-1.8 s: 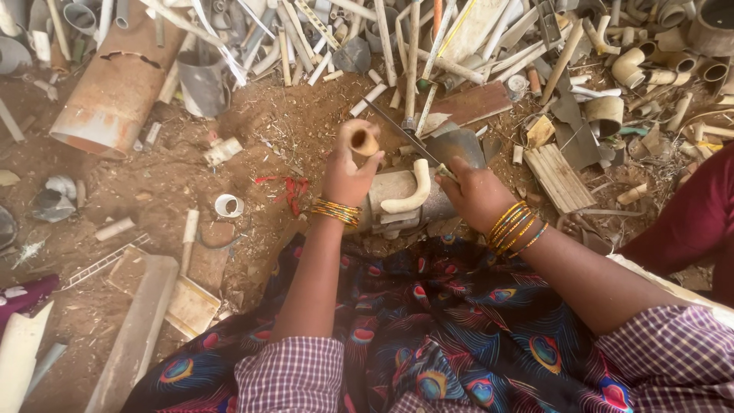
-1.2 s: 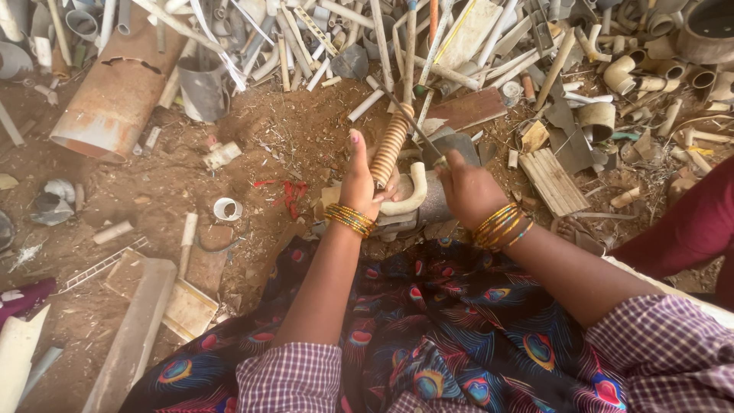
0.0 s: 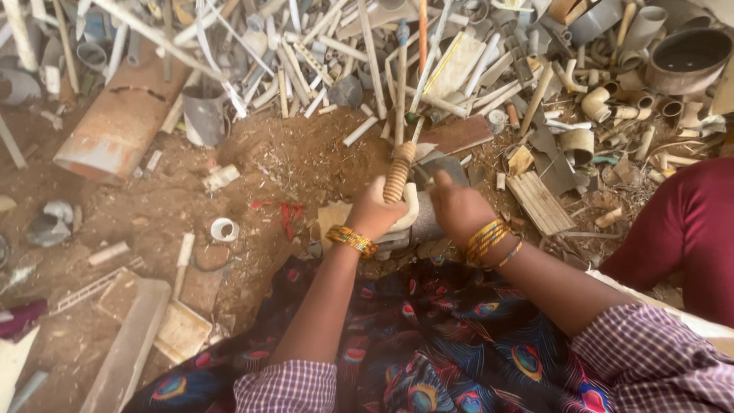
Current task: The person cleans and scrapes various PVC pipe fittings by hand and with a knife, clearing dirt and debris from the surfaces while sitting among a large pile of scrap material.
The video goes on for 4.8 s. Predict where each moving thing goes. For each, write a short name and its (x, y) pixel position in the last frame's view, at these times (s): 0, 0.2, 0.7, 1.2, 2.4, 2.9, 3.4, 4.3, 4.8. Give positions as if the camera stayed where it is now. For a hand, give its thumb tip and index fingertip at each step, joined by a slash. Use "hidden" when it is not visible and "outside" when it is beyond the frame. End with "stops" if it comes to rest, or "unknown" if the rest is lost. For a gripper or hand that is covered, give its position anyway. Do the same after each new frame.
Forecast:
ribbed tan pipe piece: (398, 174) (396, 171) (397, 171) (409, 166) (417, 171) (401, 163) (388, 180) hidden hidden
curved white PVC pipe: (412, 211) (412, 211) (412, 211) (412, 211) (412, 211) (412, 211) (412, 211) (421, 202) (387, 177)
knife with cloth-wrapped handle: (424, 174) (424, 160) (412, 178) (429, 174) (433, 181) (446, 140) (456, 144) (428, 160) (427, 165)
left hand: (406, 200)/(395, 187) (409, 199)/(398, 195) (405, 195)/(389, 191) (408, 192)/(400, 171) (409, 192)/(398, 166) (389, 187)/(379, 155) (371, 181)/(365, 182) (396, 209)/(396, 199) (394, 195)/(382, 187)
right hand: (432, 201)/(439, 195) (435, 197)/(442, 192) (430, 192)/(438, 185) (436, 187)/(445, 185) (435, 190)/(436, 180) (447, 174)/(448, 176) (459, 166)/(465, 166) (439, 178)/(445, 176) (435, 184)/(442, 176)

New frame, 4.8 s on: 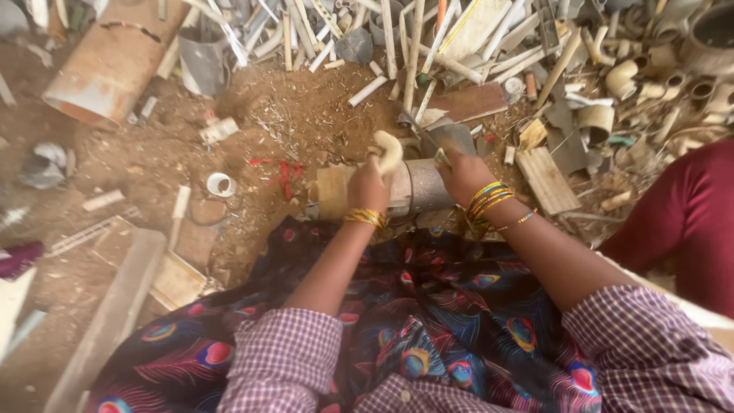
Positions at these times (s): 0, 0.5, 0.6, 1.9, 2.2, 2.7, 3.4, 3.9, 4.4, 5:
curved white PVC pipe: (390, 153) (402, 123) (404, 124) (417, 123) (407, 122) (408, 117) (415, 118) (430, 126) (422, 118) (420, 131)
knife with cloth-wrapped handle: (431, 142) (425, 151) (425, 125) (437, 119) (432, 119) (426, 144) (439, 116) (470, 99) (421, 133) (427, 131)
left hand: (396, 172)/(383, 163) (405, 155)/(392, 140) (405, 153)/(394, 137) (411, 156)/(400, 138) (408, 149)/(392, 132) (408, 148)/(394, 129) (407, 151)/(402, 134) (416, 161)/(412, 140) (411, 156)/(404, 139) (411, 160)/(402, 142)
right hand: (439, 163)/(446, 156) (432, 169)/(439, 150) (437, 165)/(444, 148) (442, 152)/(443, 158) (440, 155)/(442, 165) (435, 156)/(441, 147) (443, 151)/(452, 156) (467, 131)/(467, 139) (438, 154)/(436, 169) (437, 152)/(444, 166)

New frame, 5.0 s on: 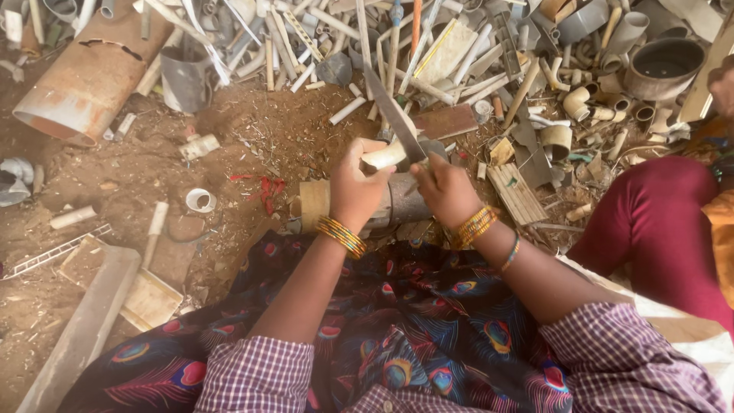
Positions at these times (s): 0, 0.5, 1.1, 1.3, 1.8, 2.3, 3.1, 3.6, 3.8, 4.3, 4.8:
curved white PVC pipe: (401, 140) (404, 142) (402, 165) (386, 173) (374, 129) (372, 120) (261, 97) (316, 103) (323, 99) (330, 105) (315, 105)
knife with cloth-wrapped handle: (407, 140) (453, 111) (425, 136) (405, 153) (377, 154) (401, 128) (402, 154) (394, 173) (378, 185) stops
left hand: (393, 168)/(384, 150) (373, 147)/(379, 145) (389, 183)/(382, 175) (376, 188)/(368, 190) (362, 148)/(373, 154) (374, 150)/(381, 159) (277, 121)/(297, 118) (332, 132)/(337, 129) (343, 136)/(348, 129) (348, 139)/(350, 134) (348, 140)/(345, 132)
right hand: (418, 161)/(425, 174) (444, 142)/(444, 140) (432, 193)/(440, 180) (411, 191)/(419, 175) (404, 169)/(403, 149) (400, 160)/(405, 153) (417, 177)/(410, 189) (413, 194)/(406, 181) (399, 197)/(394, 189) (386, 207)/(384, 206) (383, 205)/(385, 205)

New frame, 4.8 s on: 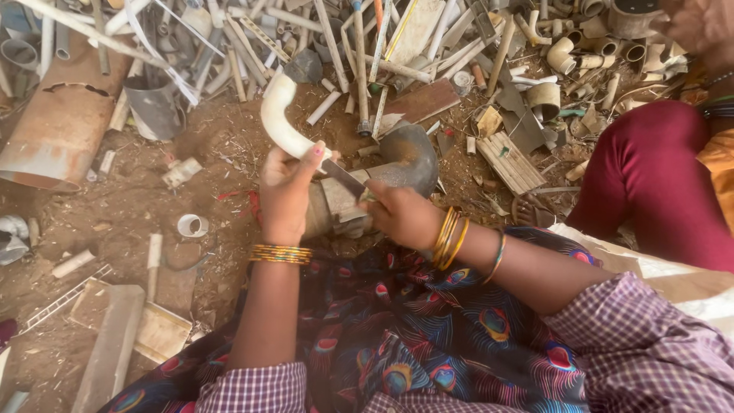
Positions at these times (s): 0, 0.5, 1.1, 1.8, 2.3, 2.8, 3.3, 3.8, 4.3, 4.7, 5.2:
curved white PVC pipe: (275, 117) (272, 141) (283, 132) (266, 117) (267, 135) (245, 125) (234, 124) (242, 125) (228, 137) (341, 147) (333, 143)
knife with cloth-wrapped handle: (353, 186) (353, 189) (352, 192) (344, 202) (357, 178) (354, 195) (354, 196) (357, 202) (408, 154) (384, 157) (398, 157)
left hand: (316, 148)/(313, 139) (296, 142)/(300, 132) (294, 142)/(309, 141) (257, 144)/(283, 143) (288, 142)/(302, 140) (244, 141)/(270, 137) (247, 140)/(268, 138) (249, 142)/(270, 140) (280, 152)/(275, 138) (335, 185)/(337, 173) (336, 180)/(330, 163)
right hand: (362, 208)/(366, 207) (367, 208)/(373, 203) (369, 209)/(374, 208) (365, 215)/(355, 234) (387, 206)/(384, 194) (383, 216)/(386, 205) (378, 228)/(384, 223) (380, 224)/(388, 214) (419, 183)/(422, 173) (406, 182)/(415, 177) (402, 181)/(410, 180)

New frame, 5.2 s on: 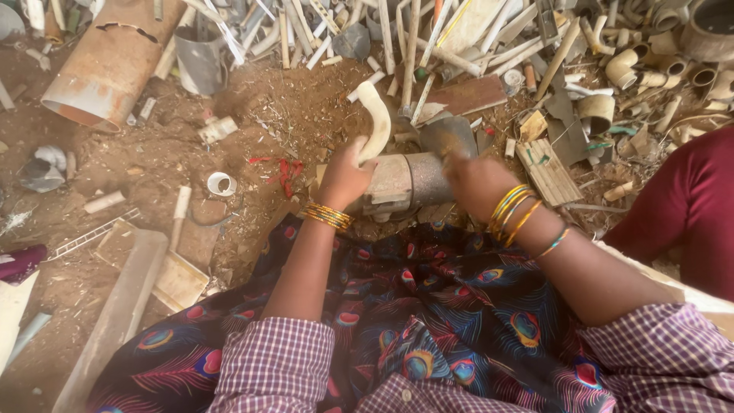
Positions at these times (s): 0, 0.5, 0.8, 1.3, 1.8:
curved white PVC pipe: (378, 123) (396, 117) (412, 118) (411, 117) (405, 121)
knife with cloth-wrapped handle: (445, 146) (417, 152) (416, 148) (436, 123) (426, 125)
left hand: (375, 160)/(371, 143) (393, 155)/(386, 138) (403, 159)/(398, 141) (396, 160)/(395, 138) (396, 162)/(394, 145)
right hand: (445, 170)/(452, 171) (434, 169)/(440, 165) (438, 164)/(446, 163) (437, 151)/(442, 146) (443, 158)/(444, 143)

